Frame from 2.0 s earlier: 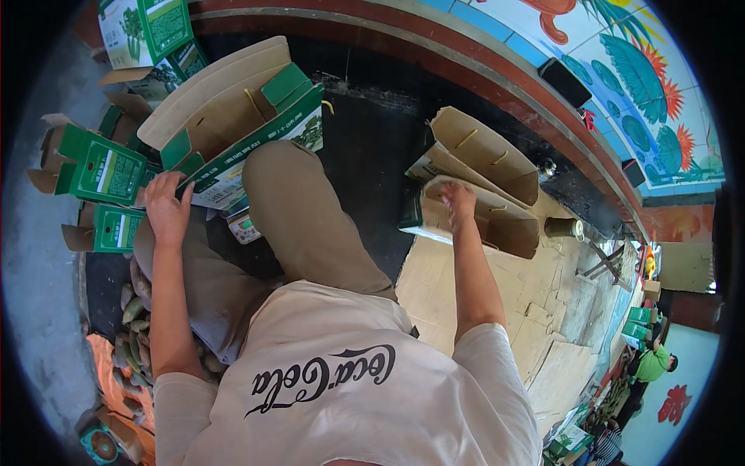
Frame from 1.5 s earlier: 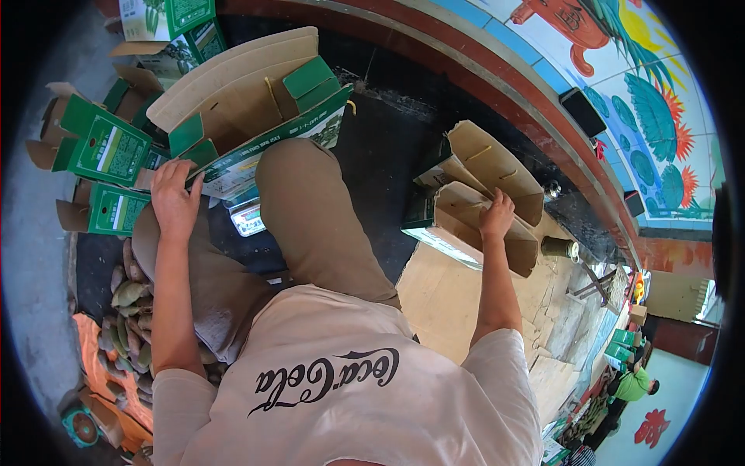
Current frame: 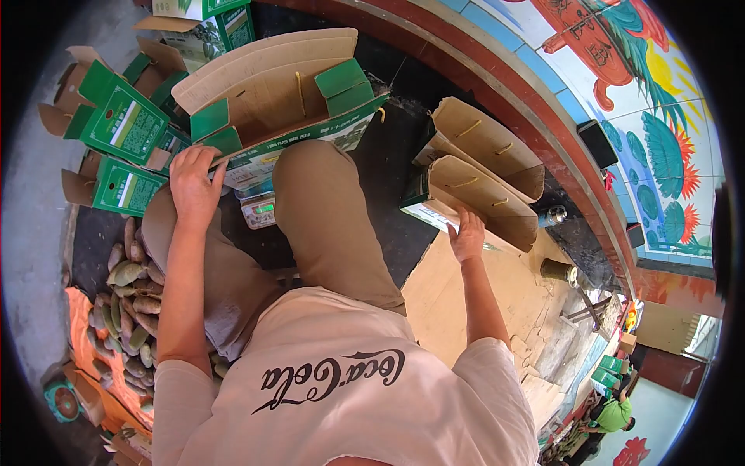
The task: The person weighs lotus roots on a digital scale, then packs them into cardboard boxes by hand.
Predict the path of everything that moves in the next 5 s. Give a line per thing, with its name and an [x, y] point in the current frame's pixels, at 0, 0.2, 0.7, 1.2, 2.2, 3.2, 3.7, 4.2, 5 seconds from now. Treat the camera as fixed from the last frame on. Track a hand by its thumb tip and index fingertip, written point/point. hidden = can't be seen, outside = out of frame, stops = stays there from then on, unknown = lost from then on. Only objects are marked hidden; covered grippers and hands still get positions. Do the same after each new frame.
open green cardboard box: [279, 114] [278, 115] [275, 114] [271, 114] [254, 122] [222, 135] [217, 147] [208, 160] [264, 145]
green and white cardboard box: hidden hidden hidden hidden hidden hidden hidden [420, 295] [453, 284]
right hand: [451, 223]/[462, 208] [458, 216]/[463, 207] [450, 205]/[452, 200] [447, 198]/[454, 180] [362, 105]/[372, 85] [345, 197]/[339, 165] [413, 359]/[411, 344] [398, 346]/[396, 333] [416, 326]/[420, 315]

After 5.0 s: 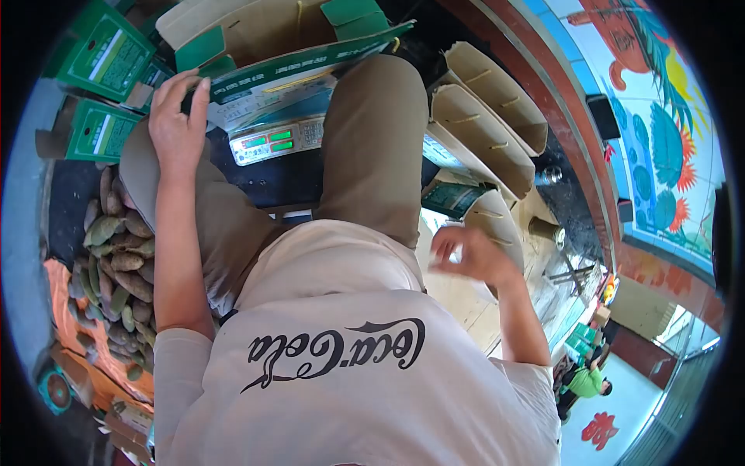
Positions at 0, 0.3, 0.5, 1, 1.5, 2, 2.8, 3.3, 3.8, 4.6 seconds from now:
open green cardboard box: [279, 56] [288, 54] [285, 44] [285, 39] [282, 38] [279, 41] [275, 36] [273, 35] [266, 37] [254, 37]
green and white cardboard box: [475, 221] [475, 230] [472, 231] [468, 254] [550, 284] [565, 157] [524, 86] [524, 86] [521, 87] [528, 89]
right hand: [436, 264]/[439, 252] [463, 257]/[474, 243] [457, 258]/[466, 261] [471, 270]/[479, 272] [538, 274]/[543, 275] [572, 200]/[575, 185] [542, 107]/[549, 95] [549, 95]/[561, 73] [532, 74]/[551, 48] [391, 47]/[396, 13]

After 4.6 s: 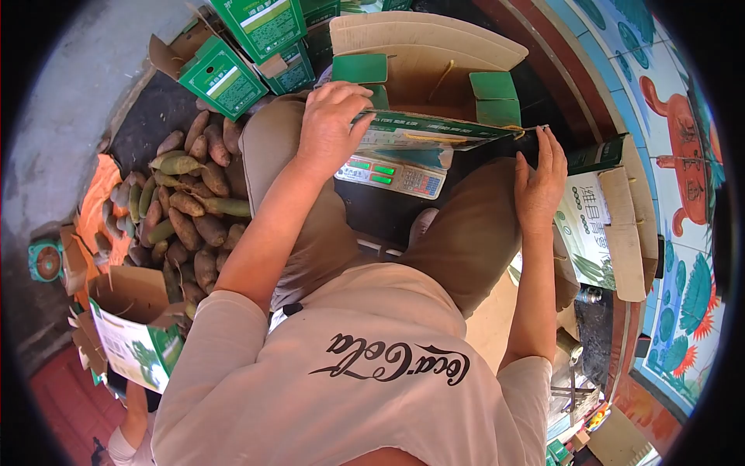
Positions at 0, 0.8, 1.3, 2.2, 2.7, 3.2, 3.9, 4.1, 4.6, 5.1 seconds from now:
open green cardboard box: [428, 91] [418, 89] [404, 90] [378, 82] [397, 78] [420, 93] [417, 84] [421, 80] [423, 86] [414, 87]
long green root vegetable: hidden hidden [274, 241] [274, 241] [269, 230] [196, 92] [439, 94] [440, 105] hidden hidden
left hand: [369, 116]/[367, 108] [234, 136]/[231, 129] [277, 264]/[266, 251] [274, 262]/[260, 258] [270, 234]/[261, 242] [175, 140]/[178, 142] [443, 96]/[401, 96] [449, 100]/[413, 106] [430, 112]/[422, 110] [224, 121]/[220, 118]
right hand: [524, 153]/[540, 129] [498, 137]/[501, 130] [489, 135]/[493, 121] [439, 126]/[450, 103] [434, 136]/[437, 124] [430, 138]/[435, 132] [435, 130]/[429, 127] [437, 129]/[431, 127] [440, 129]/[438, 128] [433, 134]/[438, 130]

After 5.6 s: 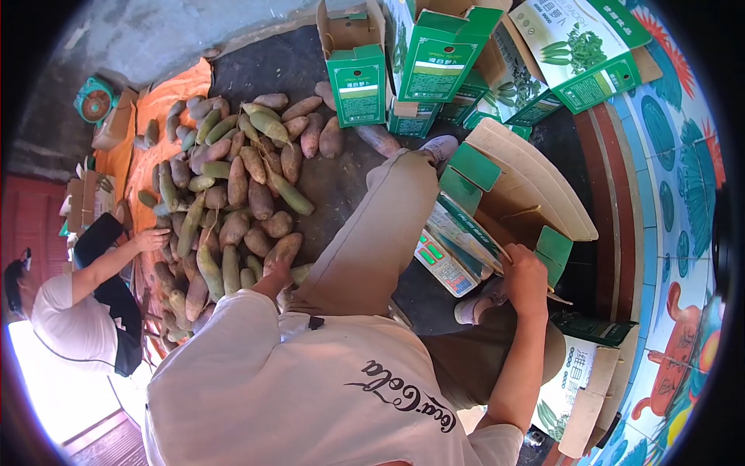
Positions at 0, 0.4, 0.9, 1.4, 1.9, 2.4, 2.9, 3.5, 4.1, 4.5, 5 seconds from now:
open green cardboard box: [509, 210] [505, 205] [503, 205] [506, 206] [512, 214] [520, 222] [524, 229] stops
thick brownish root vegetable: hidden hidden hidden [284, 296] [283, 260] [326, 127] [510, 193] [518, 235] hidden hidden hidden
left hand: [289, 277]/[290, 258] [294, 300]/[295, 293] [288, 294]/[291, 287] [288, 303]/[288, 295] [290, 275]/[279, 256] [328, 159]/[297, 133] [494, 218]/[484, 165] [506, 252]/[505, 217] [480, 176]/[486, 157] [303, 219]/[298, 205] [299, 263]/[292, 243]
right hand: [505, 258]/[508, 256] [504, 257]/[508, 253] [504, 254]/[507, 252] [505, 256]/[507, 253] [509, 259]/[510, 257] [518, 267]/[515, 262] [514, 264]/[514, 264] [516, 268]/[511, 263] [514, 264]/[512, 263] stops

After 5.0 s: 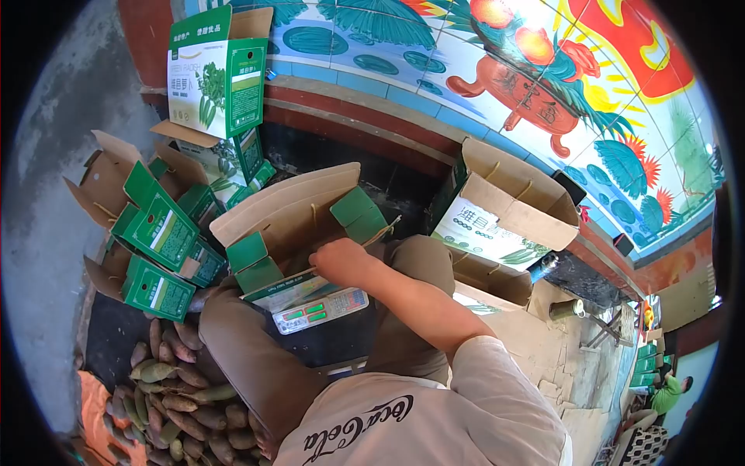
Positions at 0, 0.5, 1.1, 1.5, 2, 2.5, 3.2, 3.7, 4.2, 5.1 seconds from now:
open green cardboard box: [303, 239] [284, 249] [272, 260] [274, 262] [278, 253] [292, 251] [298, 246] [303, 243] [305, 245] [294, 245]
curved yellow-green root vegetable: outside outside outside outside outside outside [148, 314] [293, 253] hidden hidden
left hand: [274, 419]/[255, 415] [276, 438]/[251, 433] [271, 431]/[256, 435] [251, 439]/[237, 436] [216, 465]/outside [190, 459]/[200, 465] [97, 346]/[121, 360] [260, 221]/[274, 232] [250, 232]/[260, 232] outside

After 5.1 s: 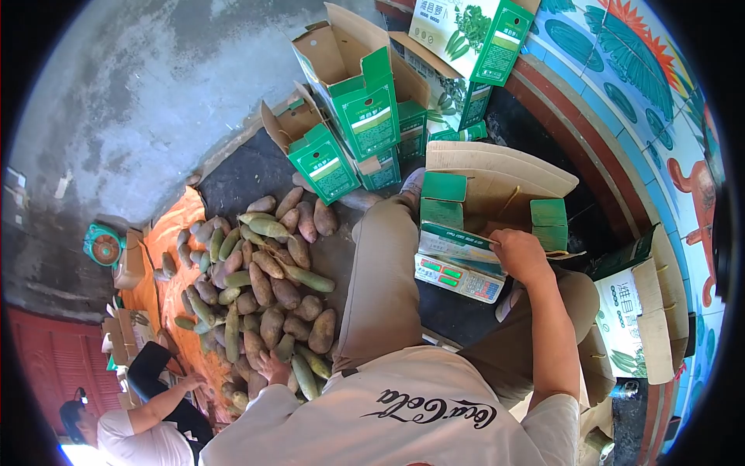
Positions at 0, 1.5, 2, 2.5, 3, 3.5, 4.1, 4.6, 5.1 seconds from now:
straight green root vegetable: [283, 352] [314, 222] [479, 212] hidden hidden hidden hidden hidden hidden
tapered green root vegetable: hidden hidden hidden hidden hidden [309, 379] [308, 372] [302, 266] [442, 190]
left hand: [288, 364]/[270, 352] [323, 247]/[319, 242] [478, 220]/[465, 200] [426, 203]/[426, 185] [316, 344]/[312, 338] [310, 367]/[305, 355] [314, 368]/[305, 351] [297, 276]/[273, 262] [422, 194]/[400, 176]

